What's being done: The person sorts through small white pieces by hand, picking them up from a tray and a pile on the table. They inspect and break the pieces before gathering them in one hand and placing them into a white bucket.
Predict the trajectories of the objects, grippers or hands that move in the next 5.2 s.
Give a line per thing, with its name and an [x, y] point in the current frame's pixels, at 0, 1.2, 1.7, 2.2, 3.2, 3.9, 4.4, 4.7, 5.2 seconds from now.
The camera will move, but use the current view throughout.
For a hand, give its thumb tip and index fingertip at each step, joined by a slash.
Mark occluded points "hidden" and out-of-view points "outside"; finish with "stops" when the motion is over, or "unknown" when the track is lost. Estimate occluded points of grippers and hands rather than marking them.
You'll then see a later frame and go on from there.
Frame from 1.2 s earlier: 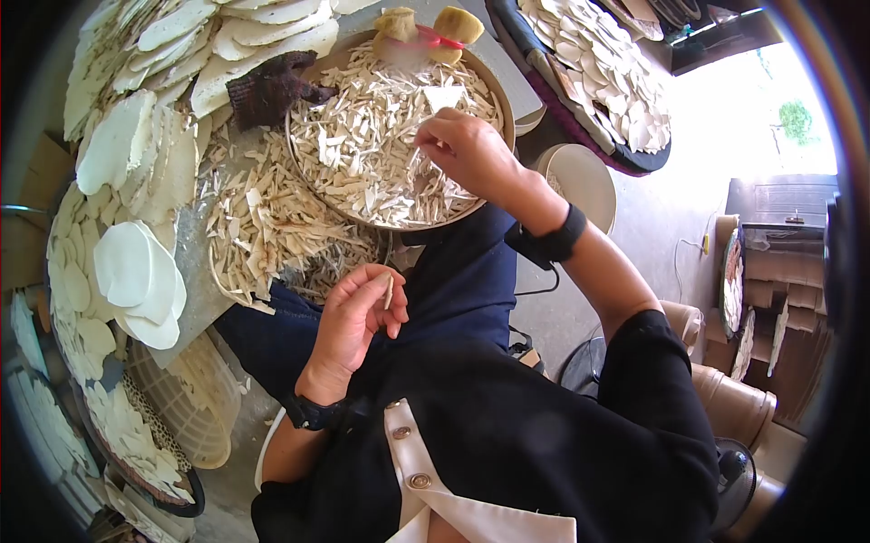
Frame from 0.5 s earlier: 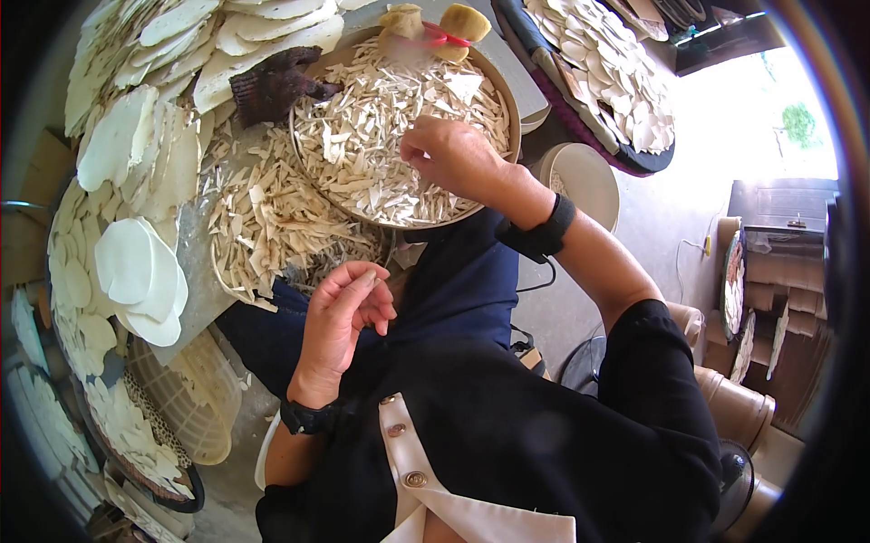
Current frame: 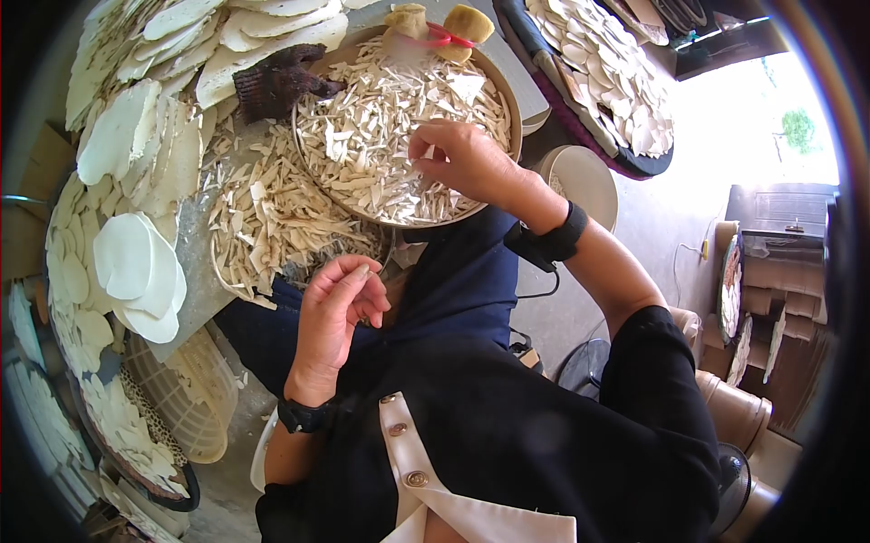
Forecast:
small white sliver: [364, 271] [383, 251] [346, 287] [351, 296] [338, 304] [346, 306] hidden hidden hidden
small white chip: hidden hidden hidden hidden hidden [350, 234] [380, 265] hidden hidden
left hand: [360, 269]/[375, 268] [366, 257]/[374, 248] [317, 258]/[345, 261] [346, 259]/[361, 272] [333, 266]/[349, 278] [348, 262]/[360, 258] [377, 307]/[381, 327] [358, 293]/[371, 284] [264, 306]/[256, 281]
right hand: [420, 164]/[419, 156] [431, 153]/[418, 140] [374, 176]/[379, 171] [373, 179]/[343, 152] [348, 138]/[347, 133] [357, 244]/[348, 238] [383, 270]/[370, 276] [450, 122]/[432, 104] [430, 150]/[428, 146]

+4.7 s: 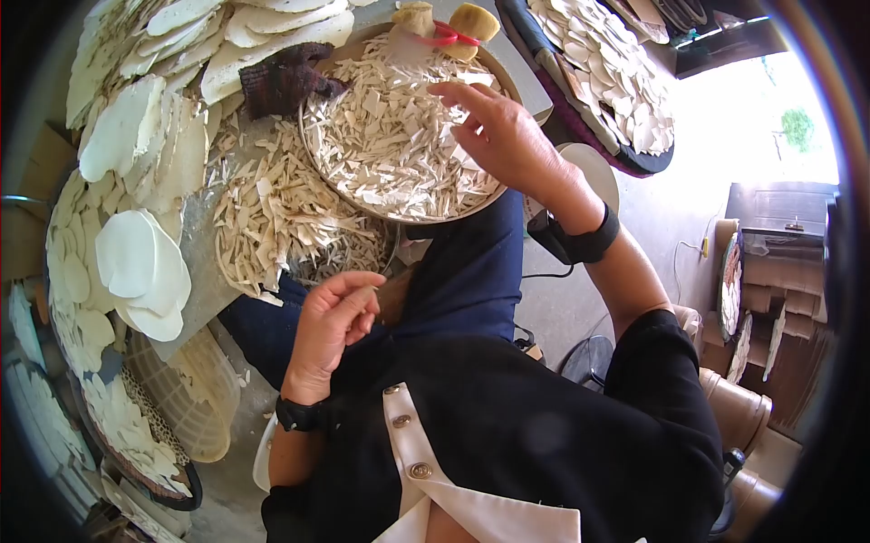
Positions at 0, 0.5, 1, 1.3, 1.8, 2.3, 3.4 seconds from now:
pile of cream-colored scraps: [273, 210] [273, 210] [289, 210] [308, 222] [309, 198] [327, 211] [301, 228]
left hand: [367, 289]/[380, 279] [272, 302]/[263, 278] [309, 260]/[275, 211] [336, 283]/[314, 246] [311, 218]/[295, 174] [309, 264]/[317, 244] [312, 269]/[304, 259]
right hand: [459, 119]/[441, 101] [438, 147]/[436, 142] [347, 267]/[321, 247] [389, 272]/[374, 258] [404, 296]/[398, 270] [493, 165]/[478, 188] [399, 220]/[400, 214]

